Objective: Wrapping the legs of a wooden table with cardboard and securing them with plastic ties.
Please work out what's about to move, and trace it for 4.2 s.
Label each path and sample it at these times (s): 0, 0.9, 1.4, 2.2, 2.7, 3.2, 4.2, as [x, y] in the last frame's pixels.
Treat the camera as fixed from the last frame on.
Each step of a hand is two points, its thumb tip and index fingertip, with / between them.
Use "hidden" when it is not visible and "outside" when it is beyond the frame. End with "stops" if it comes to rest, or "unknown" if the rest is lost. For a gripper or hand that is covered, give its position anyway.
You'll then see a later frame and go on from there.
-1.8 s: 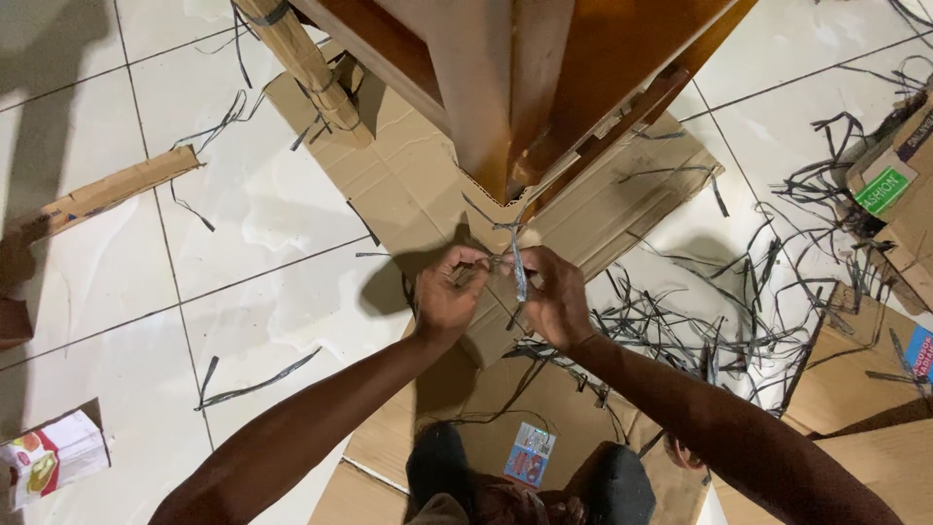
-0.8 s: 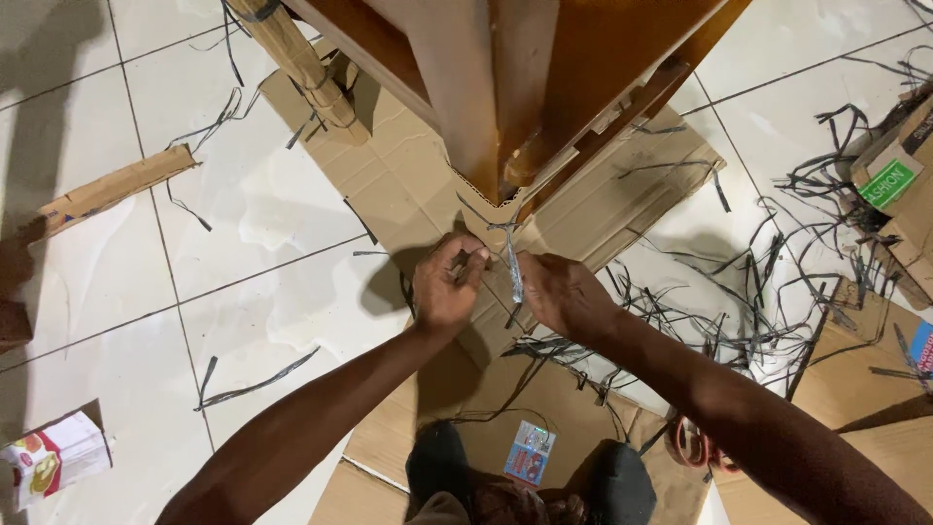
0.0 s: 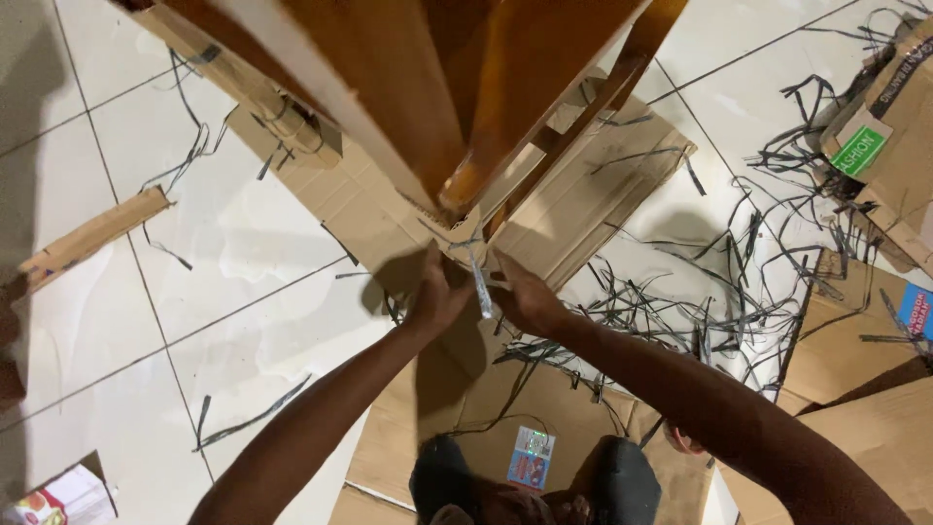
short black plastic tie: [475, 274] [501, 264] [479, 265] [479, 265] [479, 265] [479, 265] hidden
black plastic tie: hidden hidden hidden [751, 356] [692, 340] [640, 313] [547, 337]
left hand: [479, 276]/[458, 243] [470, 282]/[469, 259] [461, 285]/[449, 269] [541, 360]/[533, 357] [630, 357]/[646, 342] [585, 302]/[582, 310] [520, 335]/[515, 339]
right hand: [486, 288]/[485, 249] [530, 281]/[515, 266] [679, 323]/[676, 313] [749, 366]/[754, 354] [715, 354]/[711, 339] [699, 330]/[697, 321] [581, 329]/[579, 330]

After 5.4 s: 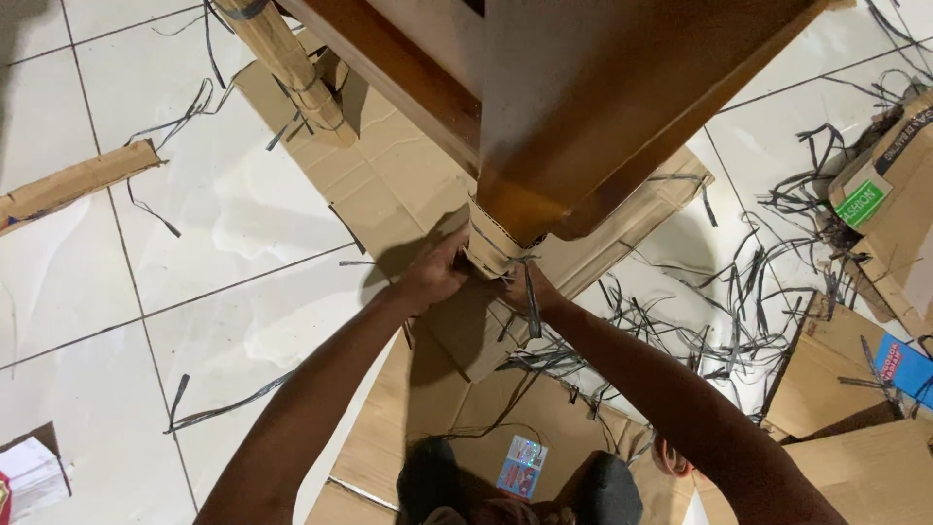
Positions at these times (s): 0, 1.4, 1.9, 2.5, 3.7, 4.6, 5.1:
black plastic tie: [485, 277] [487, 292] [486, 326] [477, 302] [478, 259] [480, 260] [487, 282]
left hand: [470, 270]/[475, 210] [477, 273]/[480, 279] [490, 299]/[488, 313] [477, 316]/[475, 316] [467, 222]/[467, 210] [469, 196]/[470, 193] [477, 269]/[477, 275]
right hand: [494, 268]/[487, 278] [503, 328]/[490, 315] [484, 356]/[474, 344] [472, 290]/[476, 293] [512, 258]/[508, 256] [508, 258]/[509, 254] [505, 289]/[502, 287]

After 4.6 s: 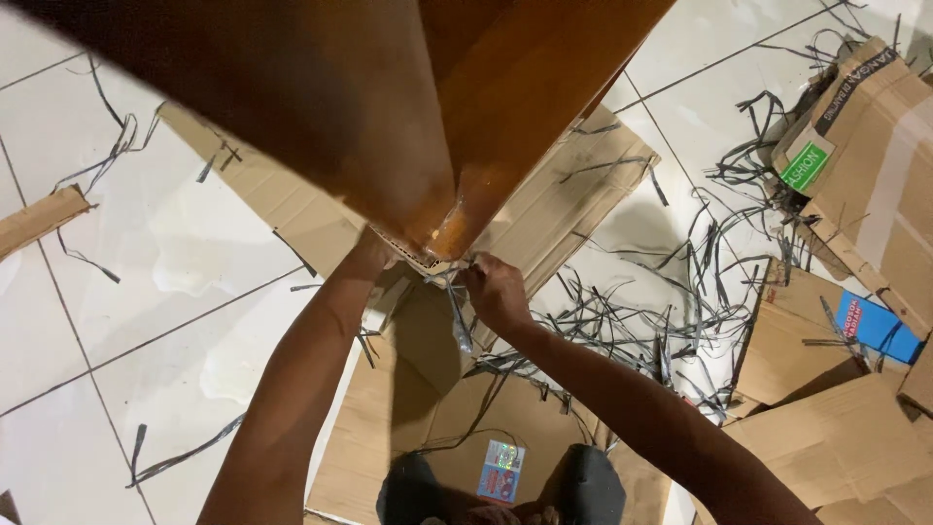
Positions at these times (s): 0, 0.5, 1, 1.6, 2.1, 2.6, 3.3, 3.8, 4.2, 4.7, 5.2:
black plastic tie: [437, 277] [444, 300] [449, 300] [447, 296] [450, 305] [448, 312] [449, 323] [450, 318] [437, 310] stops
left hand: [418, 212]/[420, 209] [431, 290]/[433, 294] [434, 300]/[433, 301] [426, 313]/[427, 311] [438, 310]/[442, 302] [431, 316]/[440, 313] [455, 315]/[447, 315] [449, 326]/[448, 335] [450, 326]/[445, 332] [433, 328]/[431, 319] [425, 299]/[434, 295]
right hand: [465, 272]/[466, 268] [465, 305]/[461, 303] [471, 296]/[470, 302] [474, 286]/[474, 289] [463, 311]/[471, 320] [465, 329]/[471, 337] [452, 344]/[460, 350] [456, 339]/[459, 331] [426, 308]/[428, 308] [448, 325]/[451, 332] [441, 315]/[437, 318]

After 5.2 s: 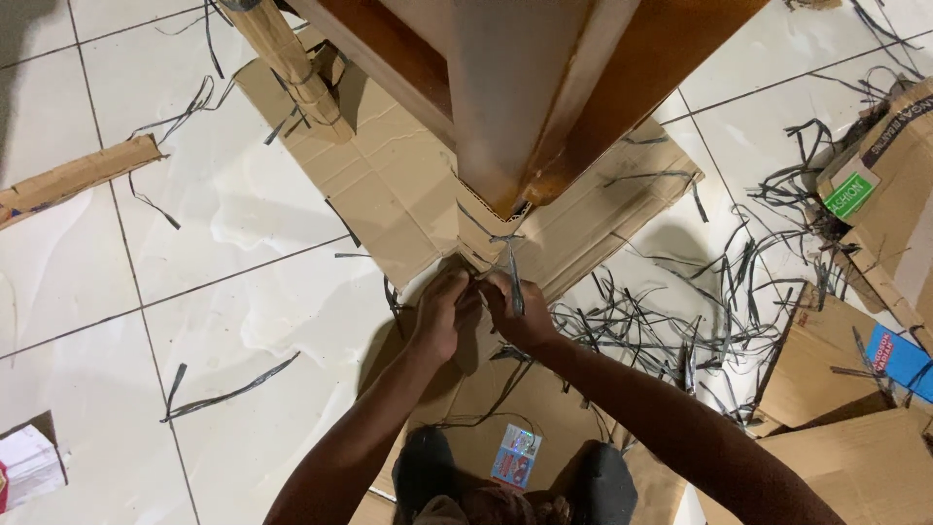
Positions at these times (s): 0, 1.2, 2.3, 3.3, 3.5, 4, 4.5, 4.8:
left hand: [465, 272]/[473, 270] [450, 266]/[451, 274] [445, 231]/[451, 252] [449, 271]/[458, 284] [447, 266]/[457, 277] [475, 271]/[472, 276] [478, 269]/[468, 269] [474, 268]/[479, 269]
right hand: [481, 286]/[475, 290] [508, 285]/[512, 295] [505, 288]/[504, 292] [496, 296]/[497, 303] [486, 290]/[483, 285] [479, 286]/[474, 274] [477, 286]/[478, 292] [478, 279]/[494, 288]

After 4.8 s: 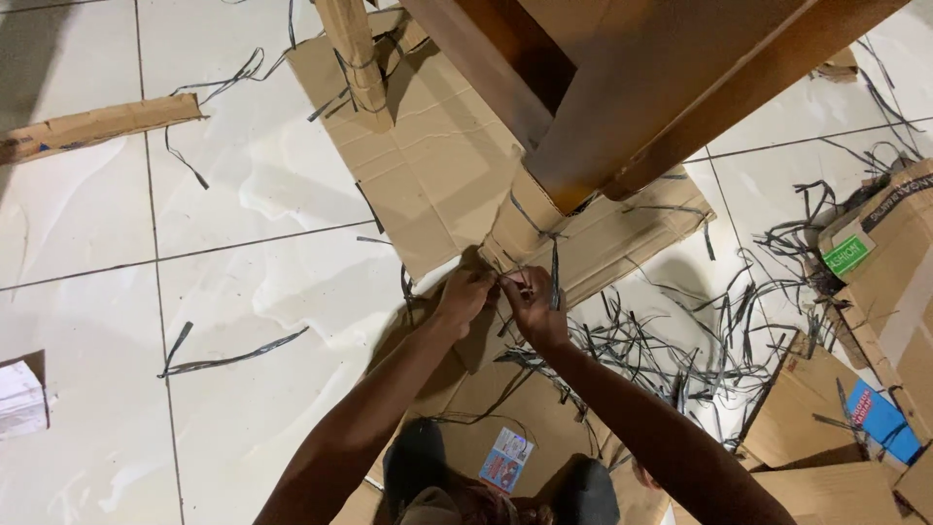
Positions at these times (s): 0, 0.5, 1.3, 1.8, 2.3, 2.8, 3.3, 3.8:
left hand: [492, 270]/[494, 273] [493, 281]/[493, 281] [487, 280]/[493, 286] [487, 280]/[493, 288] [486, 278]/[492, 294] [486, 286]/[487, 292] [494, 282]/[491, 280] [487, 279]/[482, 281]
right hand: [500, 279]/[514, 291] [501, 283]/[500, 280] [498, 287]/[506, 284] [497, 284]/[503, 289] [499, 286]/[495, 279] [503, 288]/[498, 283] [500, 288]/[494, 279] [501, 291]/[500, 290]

